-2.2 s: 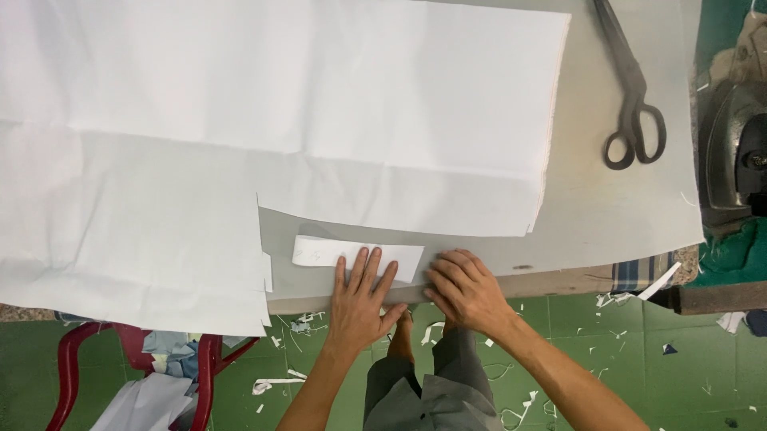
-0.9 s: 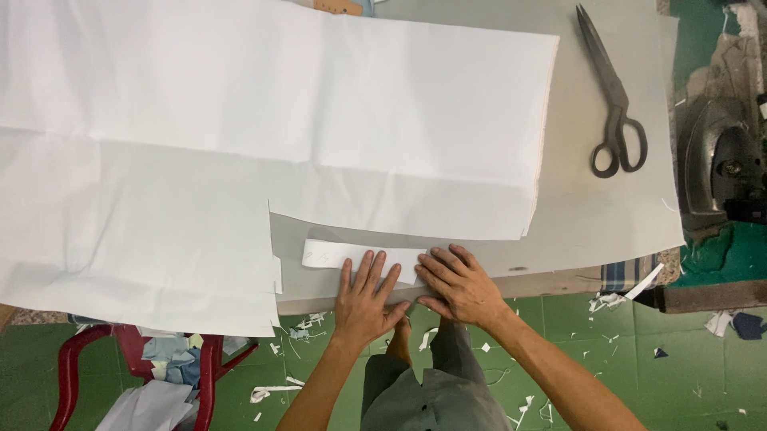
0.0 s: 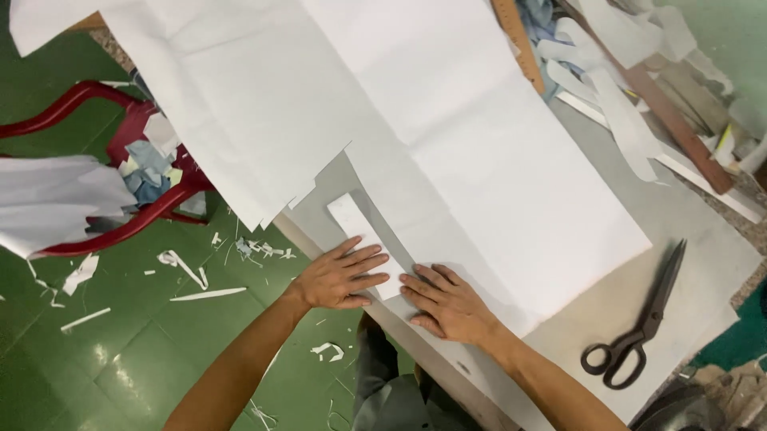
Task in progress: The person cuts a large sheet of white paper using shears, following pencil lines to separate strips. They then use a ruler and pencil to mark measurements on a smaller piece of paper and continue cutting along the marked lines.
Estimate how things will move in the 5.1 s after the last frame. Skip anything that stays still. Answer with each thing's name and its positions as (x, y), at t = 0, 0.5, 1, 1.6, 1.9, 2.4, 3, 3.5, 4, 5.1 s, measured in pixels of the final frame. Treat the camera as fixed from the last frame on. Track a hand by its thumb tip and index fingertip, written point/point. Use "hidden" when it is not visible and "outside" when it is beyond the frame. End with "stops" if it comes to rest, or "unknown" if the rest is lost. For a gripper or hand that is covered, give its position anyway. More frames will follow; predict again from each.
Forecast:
large black shears: (650, 321) (650, 321) (650, 321) (650, 321) (650, 321) (650, 321) (650, 321) (652, 322) (650, 328) (477, 354)
left hand: (373, 304)/(392, 278) (358, 271)/(359, 246) (382, 273)/(377, 243) (383, 273)/(377, 242) (388, 278)/(379, 244) (387, 277)/(378, 245) (389, 279)/(378, 245) (390, 277)/(378, 246) (381, 274)/(376, 246) (384, 273)/(376, 246)
right hand: (408, 320)/(400, 290) (406, 322)/(399, 290) (407, 321)/(400, 291) (408, 318)/(399, 289) (408, 317)/(399, 290) (409, 317)/(400, 289) (412, 316)/(405, 291) (603, 377)/(628, 362) (630, 369)/(644, 356) (506, 395)/(494, 400)

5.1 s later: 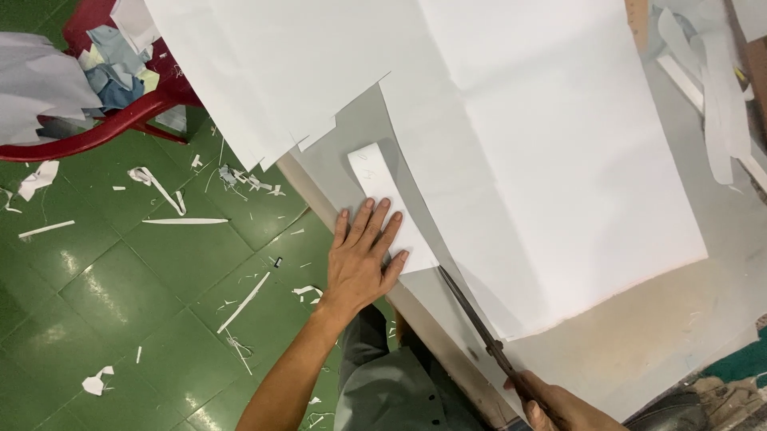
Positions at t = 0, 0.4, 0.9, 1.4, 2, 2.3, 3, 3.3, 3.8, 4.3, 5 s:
large black shears: (494, 347) (475, 324) (473, 322) (473, 322) (472, 322) (472, 322) (454, 293) (454, 294) (451, 293) (451, 290) (513, 315)
left hand: (406, 247)/(401, 214) (408, 248)/(400, 212) (408, 248)/(400, 212) (407, 248)/(401, 210) (408, 249)/(400, 211) (408, 248)/(399, 210) (403, 246)/(399, 210) (404, 245)/(400, 210) (403, 245)/(400, 210) (402, 246)/(399, 211) (393, 238)/(365, 192)
right hand: (521, 396)/(500, 393) (495, 378)/(478, 366) (488, 373)/(476, 371) (484, 375)/(476, 366) (483, 376)/(476, 371) (480, 374)/(477, 378) (471, 345)/(463, 346) (467, 347)/(460, 349) (462, 345)/(461, 357) (462, 342)/(458, 343) (513, 370)/(498, 352)

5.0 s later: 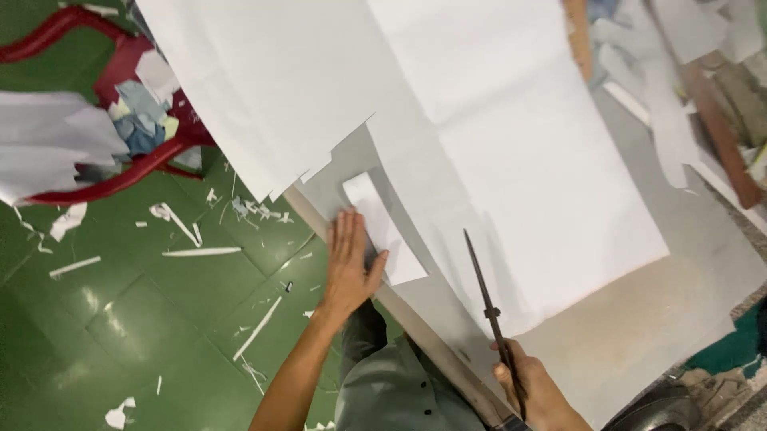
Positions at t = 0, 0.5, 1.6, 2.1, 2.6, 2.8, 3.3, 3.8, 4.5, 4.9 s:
folded white paper strip: (383, 230) (544, 268) hidden hidden hidden hidden hidden hidden hidden hidden
large black shears: (491, 314) (591, 363) (628, 337) stops
large white paper sheet: (389, 102) (389, 102) (389, 102) outside outside outside outside outside outside outside
left hand: (384, 253)/(358, 214) (605, 234)/(576, 232) (327, 123)/(314, 75) (327, 119)/(313, 73) (397, 39)/outside outside outside outside (311, 78)/(329, 38) (306, 74)/(323, 34)
right hand: (497, 365)/(488, 352) (569, 382)/(542, 384) (568, 176)/(591, 161) (557, 117)/(578, 129) outside outside outside (468, 143)/(439, 45) (390, 175)/(427, 164) (457, 298)/(490, 300)

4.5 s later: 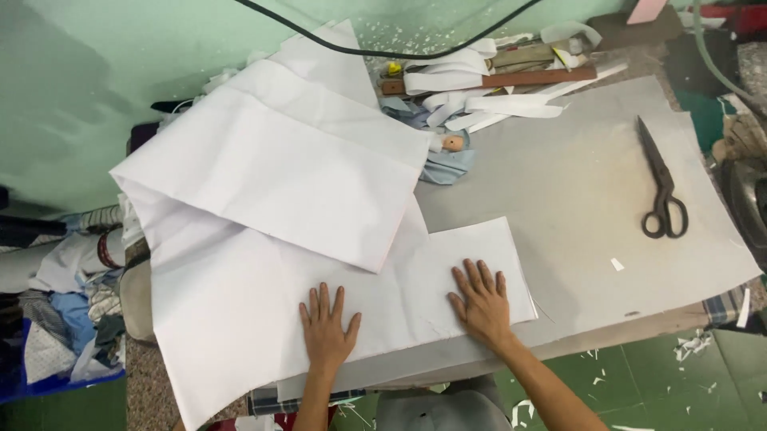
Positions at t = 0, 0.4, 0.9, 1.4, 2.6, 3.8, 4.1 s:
left hand: (359, 315)/(340, 288) (352, 316)/(335, 290) (538, 285)/(524, 259) (533, 270)/(526, 253) (487, 249)/(468, 230) (502, 264)/(475, 242) (486, 273)/(470, 258)
right hand: (451, 296)/(455, 267) (568, 297)/(581, 273) (754, 285)/(764, 275) (599, 147)/(597, 135) (532, 58)/(525, 55) (589, 31)/(574, 26) (579, 137)/(574, 157)

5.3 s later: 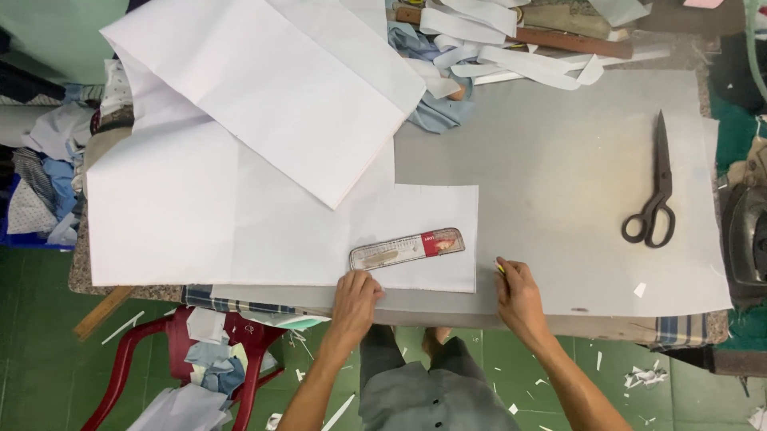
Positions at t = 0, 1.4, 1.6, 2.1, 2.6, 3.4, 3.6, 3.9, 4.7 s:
large black shears: (662, 187) (662, 187) (662, 187) (651, 195) (511, 360) (469, 320) (470, 321) (471, 290) (474, 263)
rounded ruler template with red label: (407, 249) (404, 259) (387, 244) stops
short yellow pencil: (501, 271) (502, 276) (510, 235) (490, 223) stops
left hand: (378, 289)/(376, 296) (446, 290)/(434, 259) (433, 270)/(419, 241) (487, 295)/(479, 256) (451, 275)/(446, 243) (444, 269)/(441, 242) stops
right hand: (499, 276)/(501, 256) (497, 276)/(496, 259) (535, 241)/(525, 220) (637, 237)/(660, 213) (510, 409)/(511, 395) (465, 357)/(455, 359) (469, 358)/(455, 360) (468, 324)/(455, 329) (463, 288)/(459, 313)

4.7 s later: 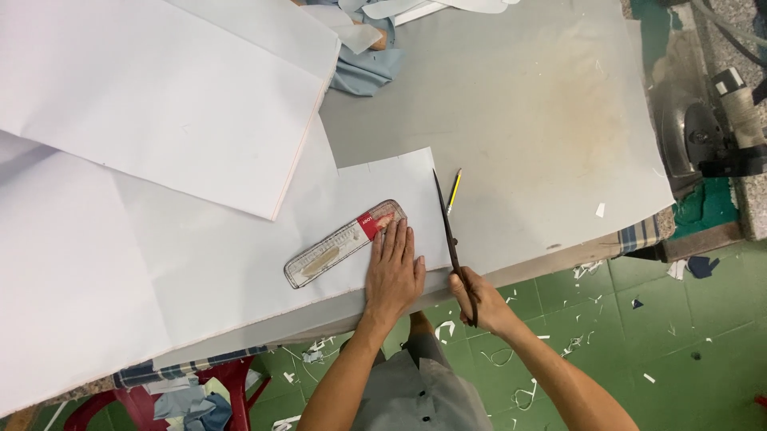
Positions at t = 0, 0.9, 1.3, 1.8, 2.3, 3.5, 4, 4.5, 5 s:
large black shears: (452, 242) (500, 194) (555, 123) (546, 94) stops
rounded ruler template with red label: (344, 244) (344, 244) (344, 244) (349, 241) (344, 239) (381, 258) stops
short yellow pencil: (454, 190) (454, 190) (454, 190) (486, 210) hidden (489, 213) (487, 228) (490, 200) (450, 206)
left hand: (422, 258)/(412, 230) (426, 258)/(415, 231) (469, 238)/(454, 208) (441, 249)/(410, 226) (395, 258)/(366, 234) (438, 281)/(409, 253) stops
right hand: (449, 273)/(449, 296) (485, 235)/(489, 234) (549, 167)/(564, 142) (488, 207)/(480, 202) (462, 259)/(462, 254) (492, 219)/(479, 198) (476, 223)/(471, 219) (489, 208)/(489, 189) (445, 204)/(436, 214)

